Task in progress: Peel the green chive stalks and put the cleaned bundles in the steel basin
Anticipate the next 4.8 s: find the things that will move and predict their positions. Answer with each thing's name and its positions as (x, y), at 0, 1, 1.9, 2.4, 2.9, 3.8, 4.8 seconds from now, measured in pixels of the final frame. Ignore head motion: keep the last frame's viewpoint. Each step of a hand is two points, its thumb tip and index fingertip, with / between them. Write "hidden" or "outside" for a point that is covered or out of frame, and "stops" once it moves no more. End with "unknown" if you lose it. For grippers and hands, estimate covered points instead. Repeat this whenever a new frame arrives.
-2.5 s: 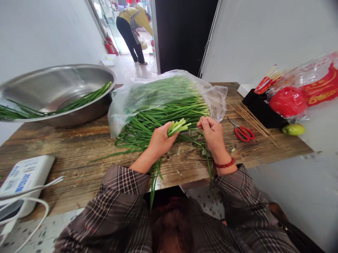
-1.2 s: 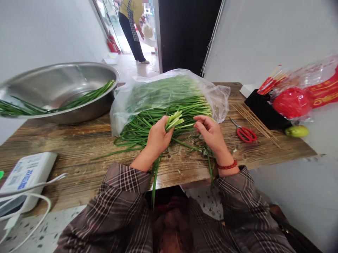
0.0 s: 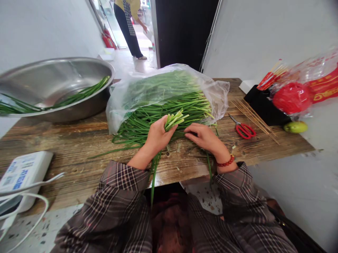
right hand: (186, 136)/(184, 137) (190, 126)/(189, 117) (186, 130)/(184, 121) (197, 121)/(191, 120) unknown

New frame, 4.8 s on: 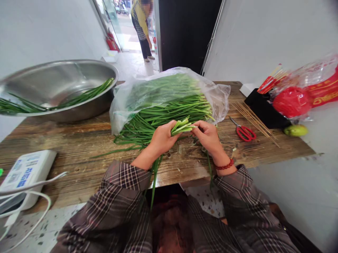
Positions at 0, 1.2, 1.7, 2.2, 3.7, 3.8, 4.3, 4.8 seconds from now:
thick bundle of green chives: (159, 138) (158, 137) (160, 138) (160, 137) (156, 135) (157, 136) (151, 131) (148, 130)
left hand: (181, 132)/(178, 133) (177, 130)/(177, 131) (179, 133)/(179, 132) (181, 134)/(180, 128) (177, 128)/(179, 127) (178, 129)/(179, 130) (171, 121)/(169, 120) (165, 123)/(169, 119)
right hand: (191, 126)/(190, 131) (197, 127)/(193, 122) (191, 125)/(190, 128) (201, 122)/(195, 120) (185, 126)/(188, 128) (187, 124)/(191, 130) (207, 128)/(205, 127) (196, 123)/(194, 123)

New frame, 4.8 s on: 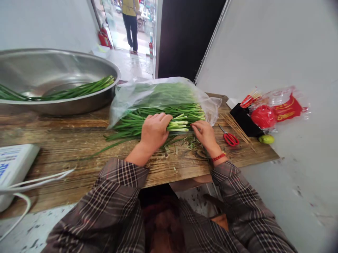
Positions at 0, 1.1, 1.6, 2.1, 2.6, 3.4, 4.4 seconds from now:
thick bundle of green chives: (151, 129) (153, 131) (158, 136) (160, 135) stops
left hand: (168, 124)/(171, 121) (175, 123)/(175, 122) (179, 132)/(179, 131) (179, 132)/(179, 132) (178, 130)/(179, 130) (178, 131)/(178, 130) (181, 130)/(178, 133)
right hand: (193, 127)/(190, 127) (189, 127)/(188, 126) (184, 128)/(186, 123) (184, 130)/(186, 122) (197, 125)/(194, 123) (185, 127)/(184, 128) (185, 128)/(185, 128)

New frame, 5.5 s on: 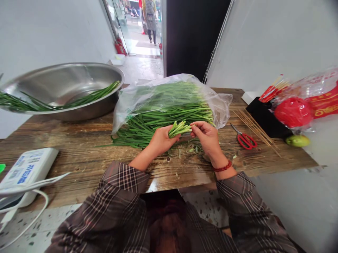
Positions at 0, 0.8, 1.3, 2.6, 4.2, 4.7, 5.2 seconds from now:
thick bundle of green chives: (159, 138) (158, 144) (154, 138) hidden (281, 118) (283, 121) (289, 124)
left hand: (180, 135)/(179, 136) (179, 142)/(182, 140) (176, 135)/(178, 130) (147, 110)/(145, 105) (162, 120)/(163, 118) (174, 121)/(175, 125) (189, 130)/(189, 134)
right hand: (191, 127)/(191, 125) (192, 133)/(185, 125) (176, 150)/(175, 135) unknown

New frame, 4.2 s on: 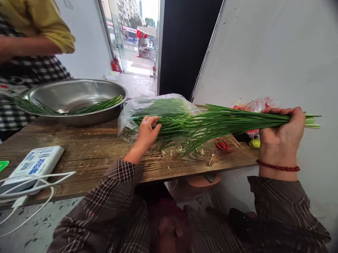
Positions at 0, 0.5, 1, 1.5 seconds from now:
left hand: (160, 124)/(160, 123) (169, 123)/(170, 127) (179, 129)/(179, 133) (165, 131)/(166, 138)
right hand: (294, 109)/(293, 116) (289, 110)/(289, 116) (293, 108)/(294, 117) (285, 108)/(282, 116)

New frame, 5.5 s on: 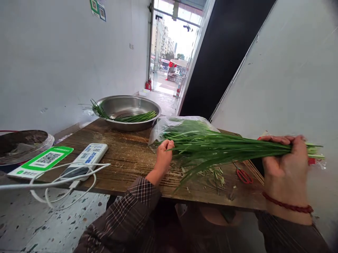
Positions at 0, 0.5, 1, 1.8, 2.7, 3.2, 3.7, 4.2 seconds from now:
thick bundle of green chives: hidden (214, 150) (188, 118) hidden (135, 117) stops
small bunch of green chives: hidden hidden hidden hidden hidden hidden (199, 149) (203, 171)
left hand: (173, 141)/(173, 148) (228, 168)/(229, 137) (191, 126)/(192, 121) unknown

